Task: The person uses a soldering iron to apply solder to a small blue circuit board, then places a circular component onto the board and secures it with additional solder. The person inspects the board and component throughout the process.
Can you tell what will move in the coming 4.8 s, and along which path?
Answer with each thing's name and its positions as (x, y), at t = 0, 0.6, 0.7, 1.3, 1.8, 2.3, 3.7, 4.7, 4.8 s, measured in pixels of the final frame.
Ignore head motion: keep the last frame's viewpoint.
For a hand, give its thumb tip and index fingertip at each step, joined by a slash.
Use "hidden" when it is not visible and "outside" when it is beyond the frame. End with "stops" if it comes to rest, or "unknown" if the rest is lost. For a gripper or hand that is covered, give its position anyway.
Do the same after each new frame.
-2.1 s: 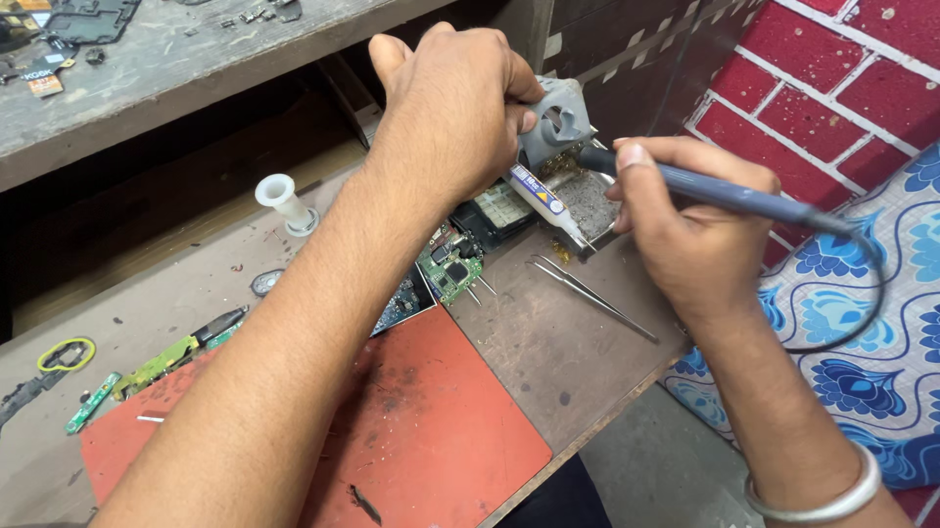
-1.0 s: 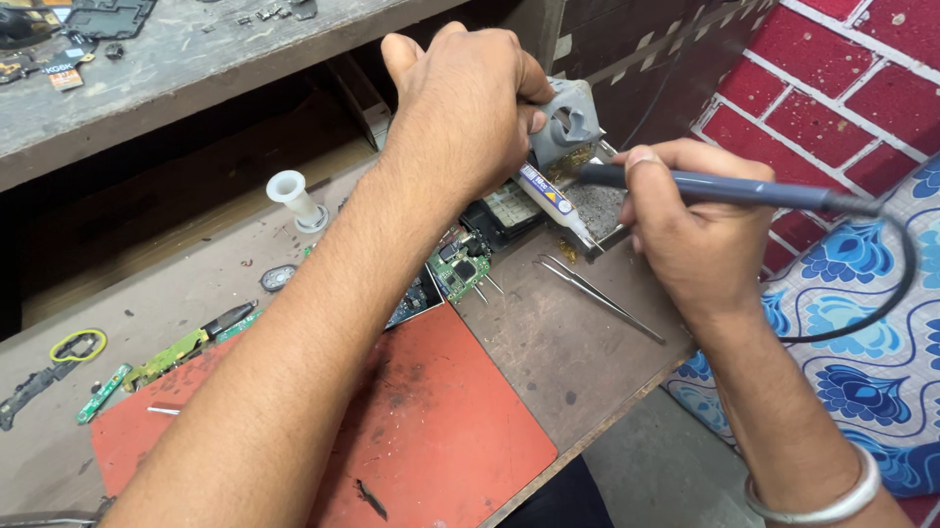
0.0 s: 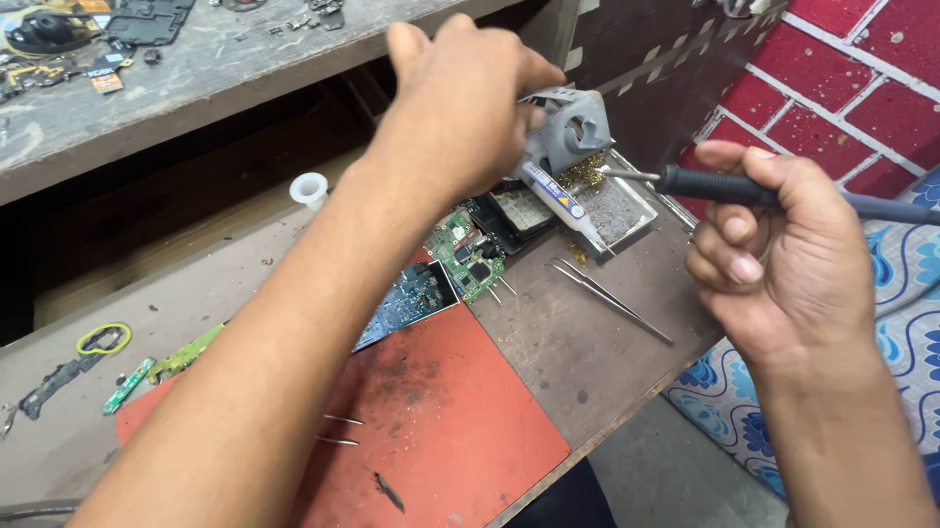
blue-grey soldering iron: (801, 198) (630, 196) (599, 198) (499, 229) (471, 259) (483, 255) (554, 241) stops
white plastic solder spool: (311, 192) (311, 192) (311, 192) (324, 228) (345, 236) (341, 234) (317, 219) stops
left hand: (532, 119)/(552, 92) (302, 186)/(307, 125) (323, 211)/(309, 140) (316, 246)/(324, 192) (341, 263)/(340, 202) (338, 275)/(339, 229) (317, 261)/(311, 210) stops
right hand: (766, 162)/(717, 164) (572, 185)/(548, 184) (542, 186)/(521, 183) (425, 207)/(409, 168) (380, 268)/(378, 212) (398, 260)/(401, 188) (530, 231)/(504, 225) stops

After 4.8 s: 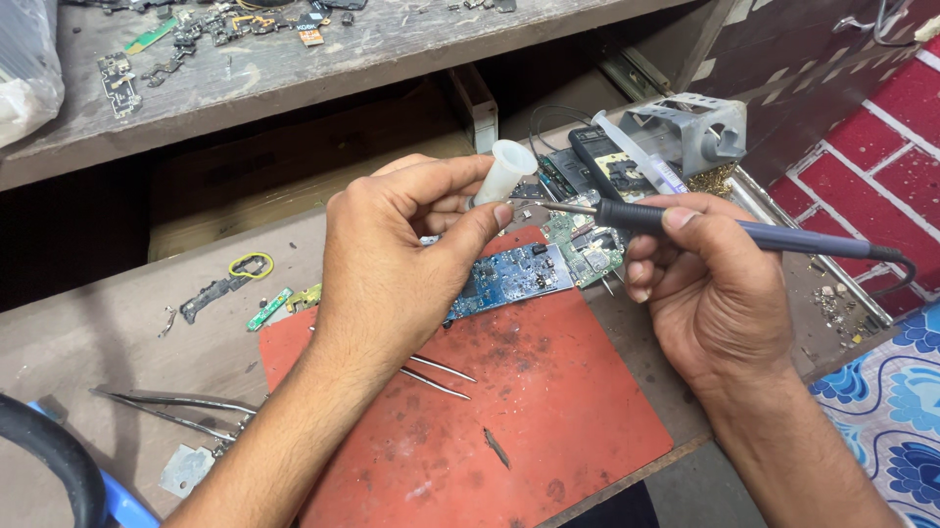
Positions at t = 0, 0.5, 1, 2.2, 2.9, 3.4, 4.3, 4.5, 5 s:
blue-grey soldering iron: (709, 227) (708, 229) (708, 228) (706, 229) (704, 231) (705, 231) (657, 262) (654, 263) (650, 266)
white plastic solder spool: (502, 175) (503, 174) (503, 174) (499, 175) (437, 182) stops
blue circuit board: (499, 279) (499, 279) (499, 279) (499, 279) (499, 279) (499, 279) (476, 285) stops
left hand: (497, 213)/(499, 166) (497, 213)/(499, 164) (499, 209)/(501, 159) (494, 211)/(496, 162) (435, 187)/(431, 163) (420, 203)/(424, 169) (431, 309)/(445, 299) (431, 306)/(446, 299) (436, 303)/(445, 305)
right hand: (685, 214)/(656, 208) (681, 218)/(653, 209) (681, 218)/(654, 207) (680, 218)/(652, 208) (679, 218)/(650, 207) (678, 218)/(651, 205) (597, 261)/(567, 229) (593, 263)/(566, 233) (586, 266)/(560, 238)

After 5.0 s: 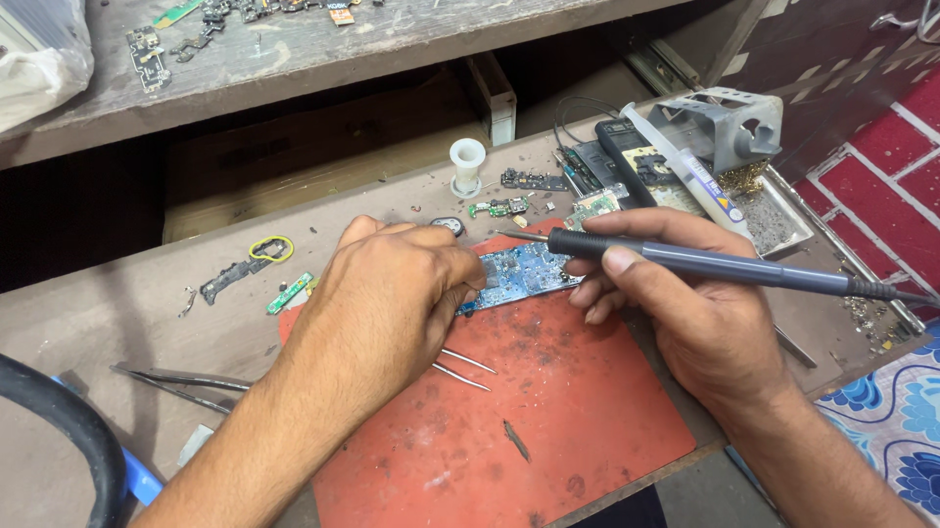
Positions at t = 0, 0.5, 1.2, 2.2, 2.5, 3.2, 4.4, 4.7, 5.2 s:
blue-grey soldering iron: (686, 260) (681, 268) (682, 274) (679, 297) (695, 320) (681, 329) (680, 327) (677, 327) (684, 321)
left hand: (462, 289)/(470, 292) (460, 292)/(472, 290) (452, 308)/(483, 295) (476, 298)/(473, 289) (474, 300)/(471, 288) (473, 300)/(476, 288) (473, 298)/(478, 288) stops
right hand: (618, 258)/(591, 228) (608, 263)/(586, 237) (608, 257)/(590, 227) (597, 298)/(586, 254) (598, 334)/(583, 305) (581, 338)/(563, 307) (585, 338)/(560, 307) (580, 337)/(558, 304) (586, 342)/(560, 309)

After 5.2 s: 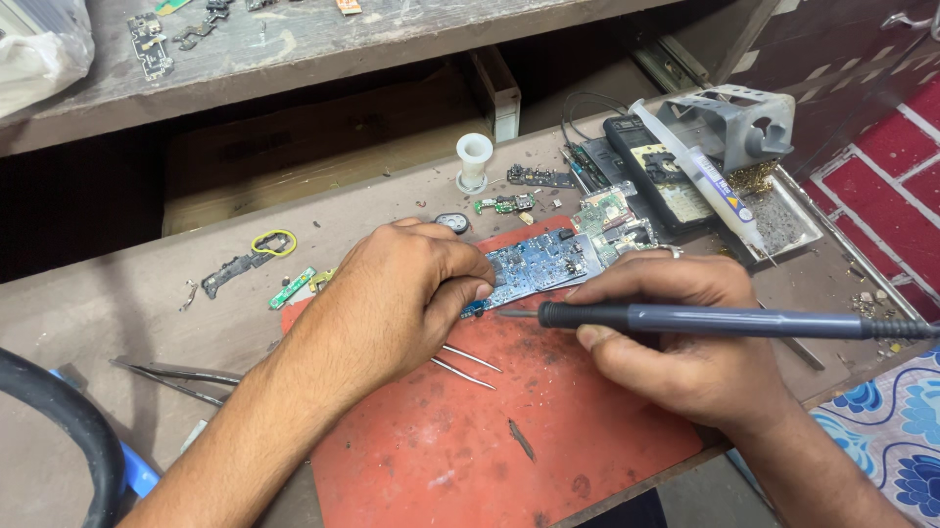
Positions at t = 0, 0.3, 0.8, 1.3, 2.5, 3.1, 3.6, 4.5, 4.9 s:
blue-grey soldering iron: (693, 320) (688, 324) (686, 328) (695, 323) (673, 298) (659, 312) (675, 290) (713, 326) (707, 328)
tiny round component: hidden hidden hidden hidden hidden hidden (547, 285) (507, 252) (510, 251)
left hand: (479, 288)/(487, 281) (479, 287)/(487, 284) (482, 291)/(487, 282) (480, 287)/(485, 282) (525, 282)/(514, 289) (539, 294)/(534, 304) (532, 282)/(544, 289) (493, 252)/(505, 255) (493, 257)/(507, 259)
right hand: (594, 339)/(568, 306) (589, 337)/(567, 304) (588, 337)/(566, 302) (596, 333)/(577, 303) (562, 299)/(563, 252) (577, 315)/(566, 256) (573, 297)/(585, 223) (640, 297)/(620, 264) (629, 299)/(612, 267)

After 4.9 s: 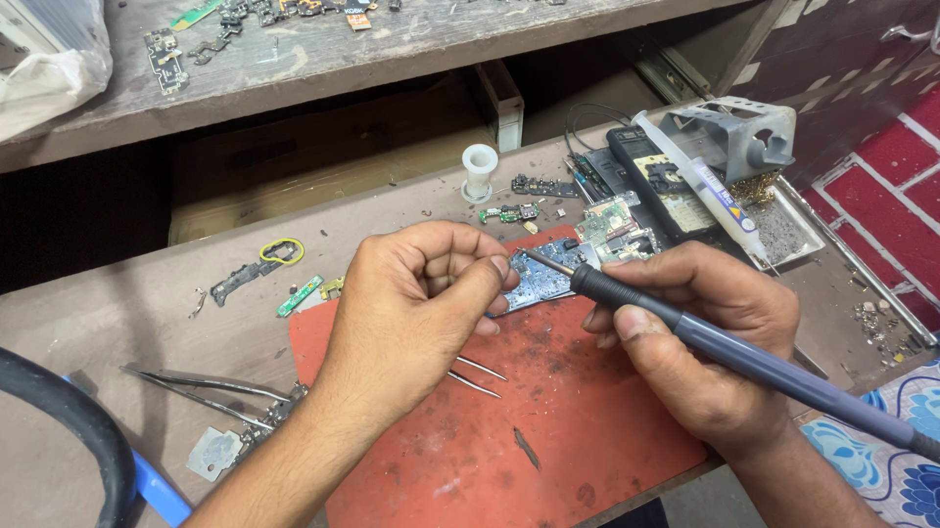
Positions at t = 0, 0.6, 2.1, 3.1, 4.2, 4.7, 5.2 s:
blue-grey soldering iron: (708, 337) (710, 339) (686, 313) (709, 281) (689, 303) (689, 305) (694, 315)
tiny round component: (513, 260) (514, 259) (558, 295) hidden hidden hidden hidden
left hand: (496, 265)/(510, 267) (496, 263)/(510, 267) (530, 303)/(551, 288) (493, 292)/(504, 276) (480, 299)/(497, 281) stops
right hand: (631, 308)/(614, 276) (635, 310)/(617, 279) (578, 289)/(575, 243) (621, 255)/(604, 220) (594, 292)/(584, 264) (593, 299)/(581, 278) (595, 321)/(584, 307)

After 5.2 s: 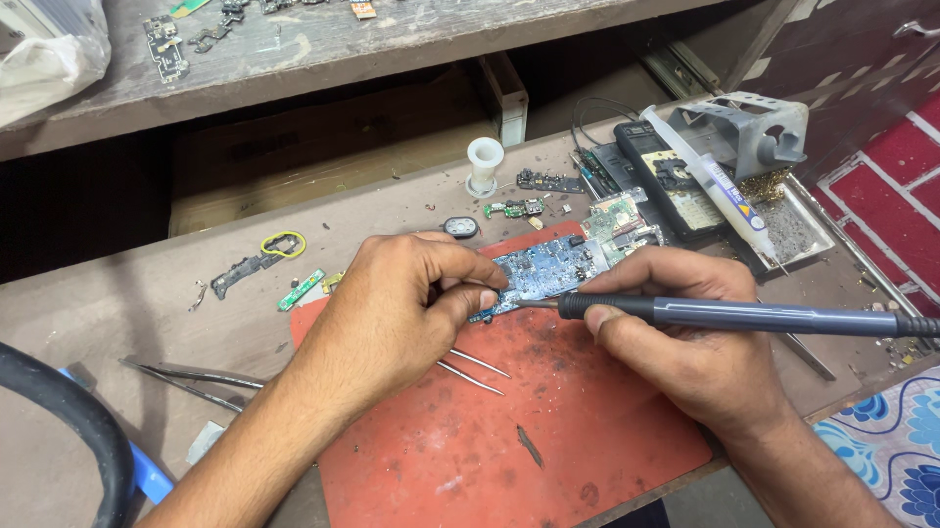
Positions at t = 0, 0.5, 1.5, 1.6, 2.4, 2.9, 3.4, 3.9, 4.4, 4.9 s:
blue-grey soldering iron: (702, 312) (703, 313) (701, 312) (699, 311) (688, 319) (686, 324) (683, 326) (680, 325) (693, 323) (694, 319)
right hand: (601, 318)/(590, 304) (601, 316)/(590, 302) (600, 314)/(586, 298) (597, 319)/(587, 298) (587, 325)/(576, 306) (584, 331)/(568, 308) (586, 338)/(566, 312) (583, 335)/(563, 309) (588, 326)/(571, 304) (596, 325)/(579, 299)

